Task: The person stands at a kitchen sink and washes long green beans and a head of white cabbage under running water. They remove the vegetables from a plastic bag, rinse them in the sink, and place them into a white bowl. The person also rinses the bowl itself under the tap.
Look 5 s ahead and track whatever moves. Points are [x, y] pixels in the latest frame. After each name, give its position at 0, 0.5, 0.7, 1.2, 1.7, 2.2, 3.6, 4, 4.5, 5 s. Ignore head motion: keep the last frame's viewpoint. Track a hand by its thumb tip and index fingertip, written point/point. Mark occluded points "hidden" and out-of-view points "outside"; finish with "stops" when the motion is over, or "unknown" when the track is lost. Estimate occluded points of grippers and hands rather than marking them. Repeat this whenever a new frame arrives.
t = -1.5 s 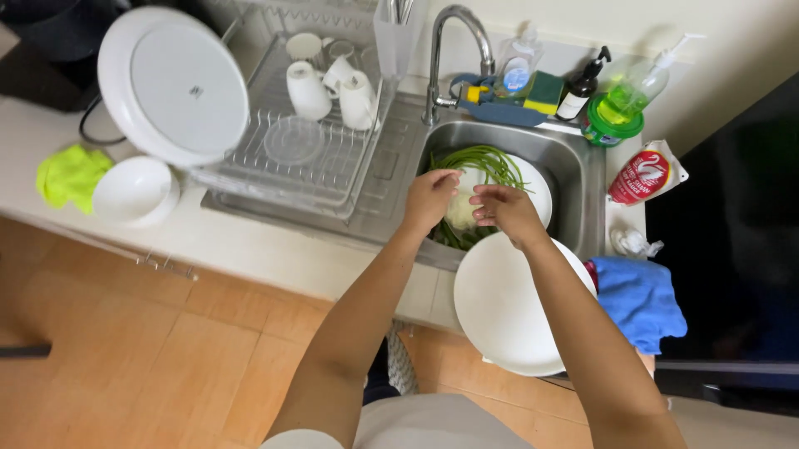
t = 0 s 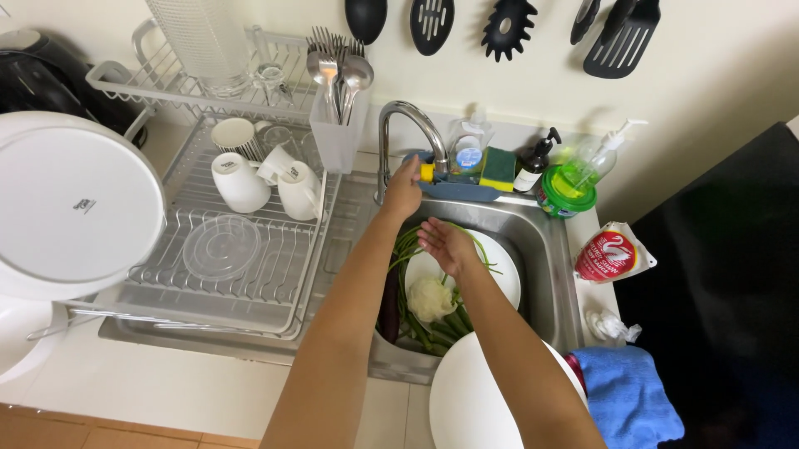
long purple eggplant: [390, 312] [390, 312] [390, 312] [390, 312] [400, 283] [413, 249] [420, 241] [425, 255] [436, 250] [456, 197]
chrome faucet handle: [404, 182] [397, 184] [398, 184] [390, 185] [381, 185] stops
left hand: [411, 182]/[417, 155] [412, 181]/[417, 155] [413, 180]/[418, 155] [413, 176]/[411, 159] [395, 259]/[389, 255] [424, 187]/[436, 194] [437, 264]/[436, 268] [442, 268]/[445, 259] [430, 226]/[449, 245] [427, 208]/[432, 219]
right hand: [440, 222]/[429, 219] [437, 219]/[427, 216] [435, 220]/[426, 217] [429, 228]/[426, 221] [432, 242]/[430, 240] [445, 207]/[431, 203] [415, 208]/[417, 217] [441, 187]/[434, 209] [454, 190]/[456, 199] [442, 199]/[452, 195]

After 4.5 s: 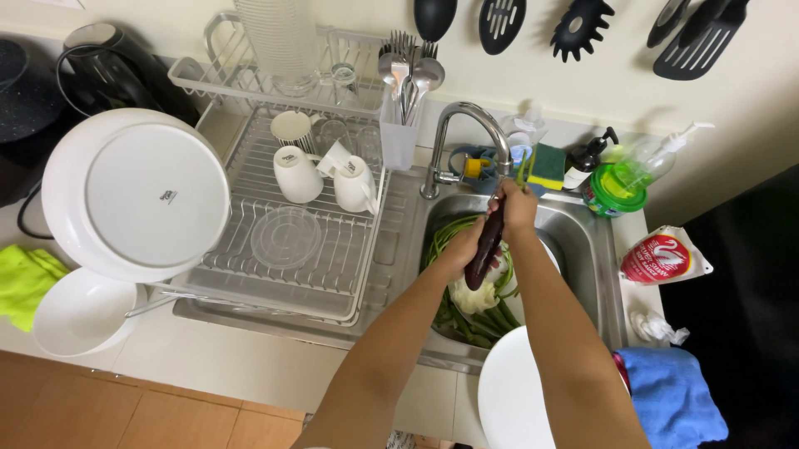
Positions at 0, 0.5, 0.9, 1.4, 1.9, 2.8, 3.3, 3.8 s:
long purple eggplant: [488, 239] [510, 187] [517, 180] [484, 206] [489, 242] [491, 212] [483, 219] [484, 221]
left hand: [480, 215]/[497, 235] [475, 197]/[478, 207] [497, 197]/[495, 177] [488, 242]/[478, 224] [482, 212]/[501, 224] [484, 232]/[480, 224] [490, 217]/[486, 205] [474, 202]/[484, 228]
right hand: [505, 179]/[506, 188] [491, 187]/[501, 183] [513, 174]/[508, 172] [479, 180]/[479, 193] [508, 177]/[497, 192] [492, 182]/[494, 193] [488, 173]/[496, 178] [485, 183]/[500, 172]

